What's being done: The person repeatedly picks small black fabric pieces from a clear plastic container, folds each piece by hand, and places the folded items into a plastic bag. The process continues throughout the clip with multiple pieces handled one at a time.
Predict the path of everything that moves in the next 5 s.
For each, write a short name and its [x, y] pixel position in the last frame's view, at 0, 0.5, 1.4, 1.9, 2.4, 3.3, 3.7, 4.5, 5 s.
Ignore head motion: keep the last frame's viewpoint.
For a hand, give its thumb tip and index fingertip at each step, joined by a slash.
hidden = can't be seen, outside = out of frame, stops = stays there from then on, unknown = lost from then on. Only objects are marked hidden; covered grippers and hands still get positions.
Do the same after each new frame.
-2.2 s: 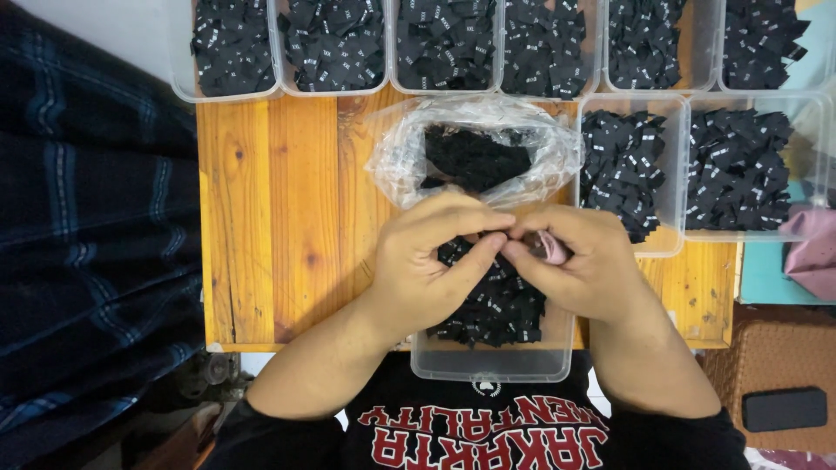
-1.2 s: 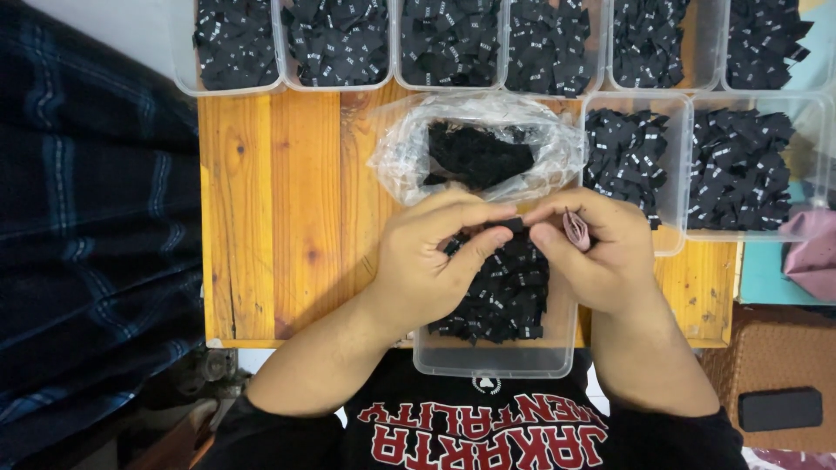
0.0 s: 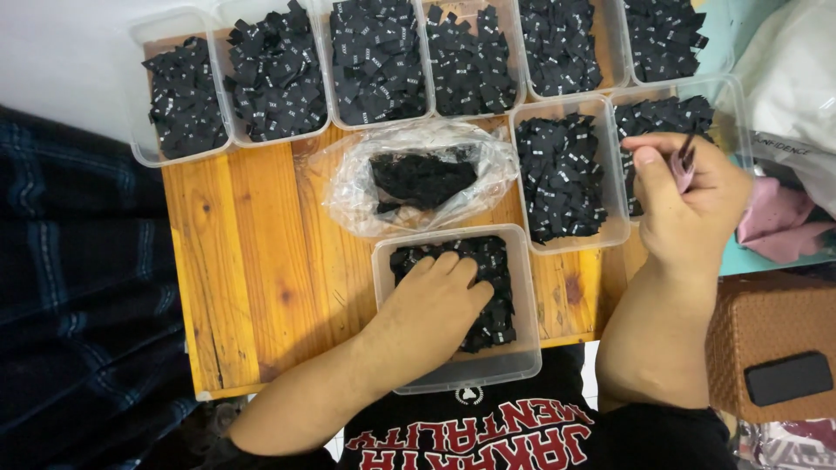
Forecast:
pink-handled thread snips: [682, 166] [690, 171] [541, 245] [530, 242] [526, 244] [526, 246] [527, 246] [522, 247] [519, 249]
left hand: [451, 305]/[471, 304] [477, 304]/[471, 306] [451, 261]/[454, 272] [439, 252]/[449, 258] [446, 249]/[448, 251] [466, 265]/[463, 258] [458, 259]/[460, 243] [457, 261]/[458, 251] [460, 257]/[457, 250]
right hand: [643, 146]/[631, 145] [653, 148]/[636, 150] [497, 257]/[493, 234] [480, 247]/[481, 244] [475, 245]/[474, 241] [479, 254]/[478, 246] stops

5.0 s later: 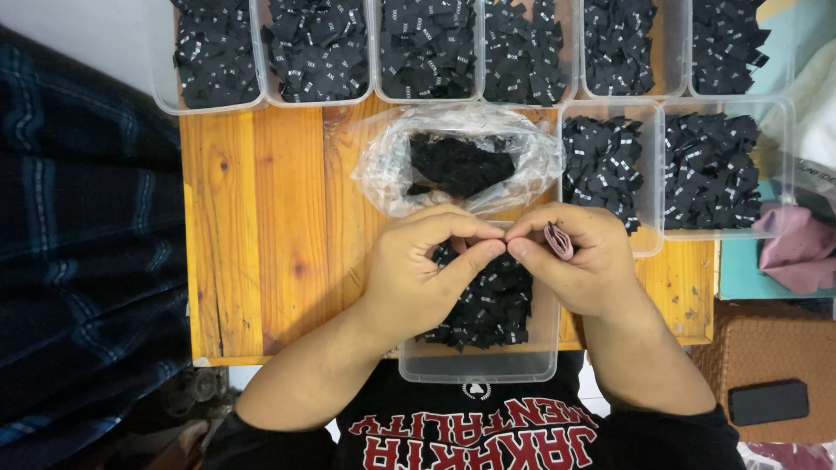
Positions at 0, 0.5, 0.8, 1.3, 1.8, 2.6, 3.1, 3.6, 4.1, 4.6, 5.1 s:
pink-handled thread snips: [559, 242] [536, 251] [530, 258] [526, 259] [528, 260] [532, 247] [531, 248] [529, 248] [529, 248] [530, 242] [535, 224]
small black fabric label: [506, 242] [497, 243] [497, 248] [496, 250] [495, 252] [492, 238] [495, 239] [494, 239] [495, 240] [496, 234] [480, 224]
left hand: [505, 242]/[504, 234] [490, 238]/[493, 230] [492, 243]/[495, 231] [491, 245]/[496, 236] [488, 245]/[493, 240] [487, 237]/[488, 227] [490, 238]/[493, 232] [489, 239]/[493, 234] [488, 239]/[490, 237] [487, 234]/[491, 233] [479, 225]/[484, 209]
right hand: [511, 241]/[510, 236] [510, 257]/[508, 233] [508, 268]/[505, 245] [503, 272]/[505, 245] [496, 271]/[503, 250] [503, 251]/[506, 237] [497, 249]/[500, 235] [494, 248]/[497, 236] [495, 247]/[500, 236] [503, 245]/[504, 237] [505, 228]/[514, 202]

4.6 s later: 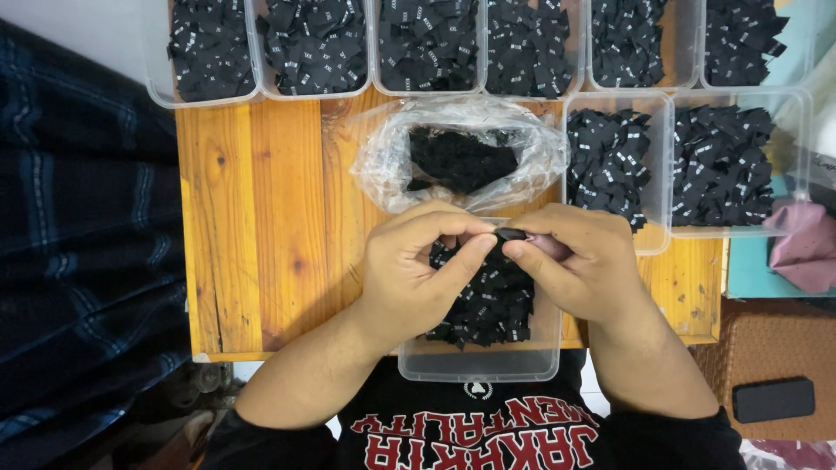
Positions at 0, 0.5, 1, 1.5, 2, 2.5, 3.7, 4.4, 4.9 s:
pink-handled thread snips: [536, 240] [540, 221] [561, 220] [586, 241] [779, 201] [648, 248] [489, 273] [493, 258] [497, 245]
small black fabric label: [500, 232] [484, 223] [472, 208] [540, 227] hidden hidden hidden hidden hidden
left hand: [491, 232]/[495, 232] [482, 223]/[488, 207] [471, 220]/[464, 190] [533, 250]/[534, 226] [440, 238]/[430, 230] [377, 233]/[327, 166] [337, 218]/[337, 192] [334, 221]/[336, 198] [413, 243]/[410, 222]
right hand: [507, 242]/[509, 234] [510, 225]/[519, 199] [517, 232]/[531, 184] [540, 236]/[547, 227] [742, 183]/[746, 193] [614, 237]/[621, 215] [485, 275]/[466, 255] [457, 254]/[441, 242] [462, 245]/[450, 241]

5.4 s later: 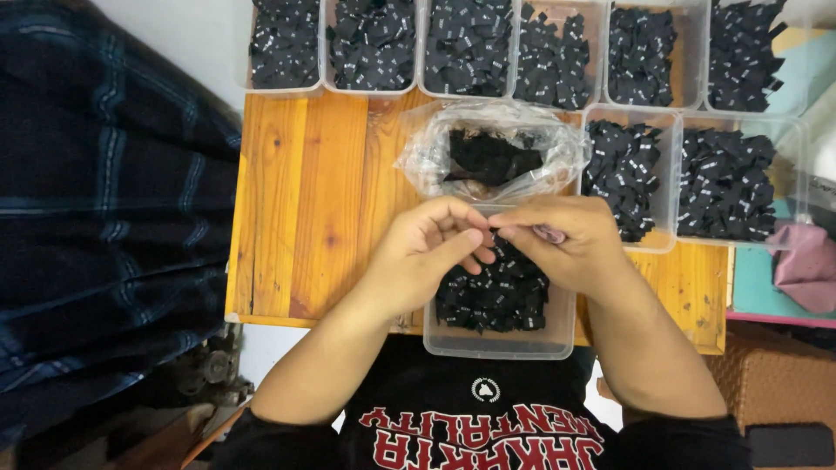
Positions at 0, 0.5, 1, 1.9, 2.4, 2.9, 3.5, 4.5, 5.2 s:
pink-handled thread snips: [547, 234] [635, 203] [616, 210] [559, 252] [562, 221] [594, 228] [585, 211] [596, 202] [582, 241]
clear plastic container of black labels: [502, 279] [506, 277] [512, 301] [509, 300] [514, 270] [519, 276] stops
small black fabric label: [492, 228] [524, 227] [555, 225] hidden hidden hidden hidden hidden hidden
small black fabric label: hidden hidden hidden hidden [515, 173] [529, 201] [529, 196] [540, 186] [525, 175]
left hand: [479, 231]/[486, 222] [490, 224]/[497, 197] [490, 233]/[497, 219] [511, 157]/[509, 162] [517, 185]/[511, 178] [523, 210]/[521, 193] [520, 204]/[535, 176] [535, 191]/[548, 165] [528, 188]/[525, 166]
right hand: [502, 232]/[498, 224] [587, 188]/[587, 183] [561, 215]/[561, 213] [545, 248]/[546, 244] [556, 222]/[558, 211] [543, 217]/[547, 213] [533, 204]/[539, 201] [546, 195]/[551, 189] [538, 225]/[545, 234]

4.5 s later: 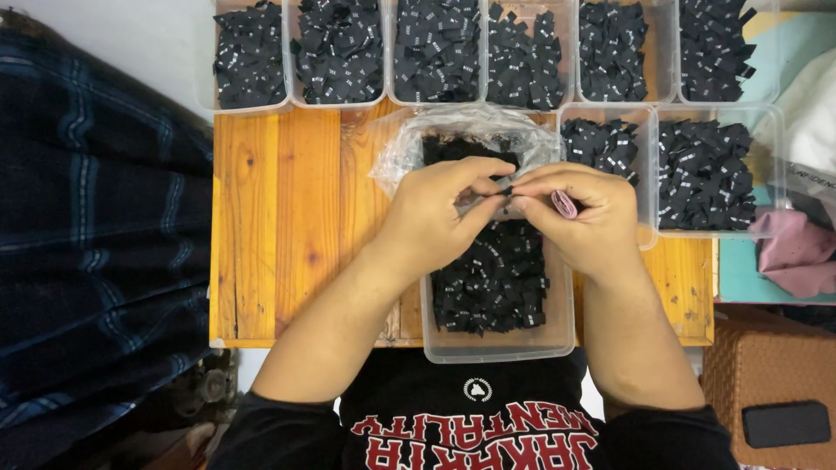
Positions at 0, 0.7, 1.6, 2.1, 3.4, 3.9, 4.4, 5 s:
pink-handled thread snips: [563, 204] [550, 245] [544, 205] [546, 207] [515, 206] [515, 210] [512, 213] [513, 216]
small black fabric label: [507, 192] [488, 183] [481, 199] [485, 202] [475, 182] [472, 187] [472, 193] [473, 197]
left hand: [502, 197]/[511, 171] [493, 196]/[488, 174] [497, 216]/[490, 189] [491, 207]/[486, 189] [470, 183]/[473, 173] [466, 186]/[468, 176] [467, 192]/[471, 185] [470, 197]/[472, 189]
right hand: [514, 200]/[518, 194] [506, 231]/[513, 240] [492, 198]/[491, 193] [490, 203]/[495, 198] [504, 212]/[496, 172] [501, 214]/[502, 193] [495, 212]/[496, 196] [499, 217]/[498, 202]

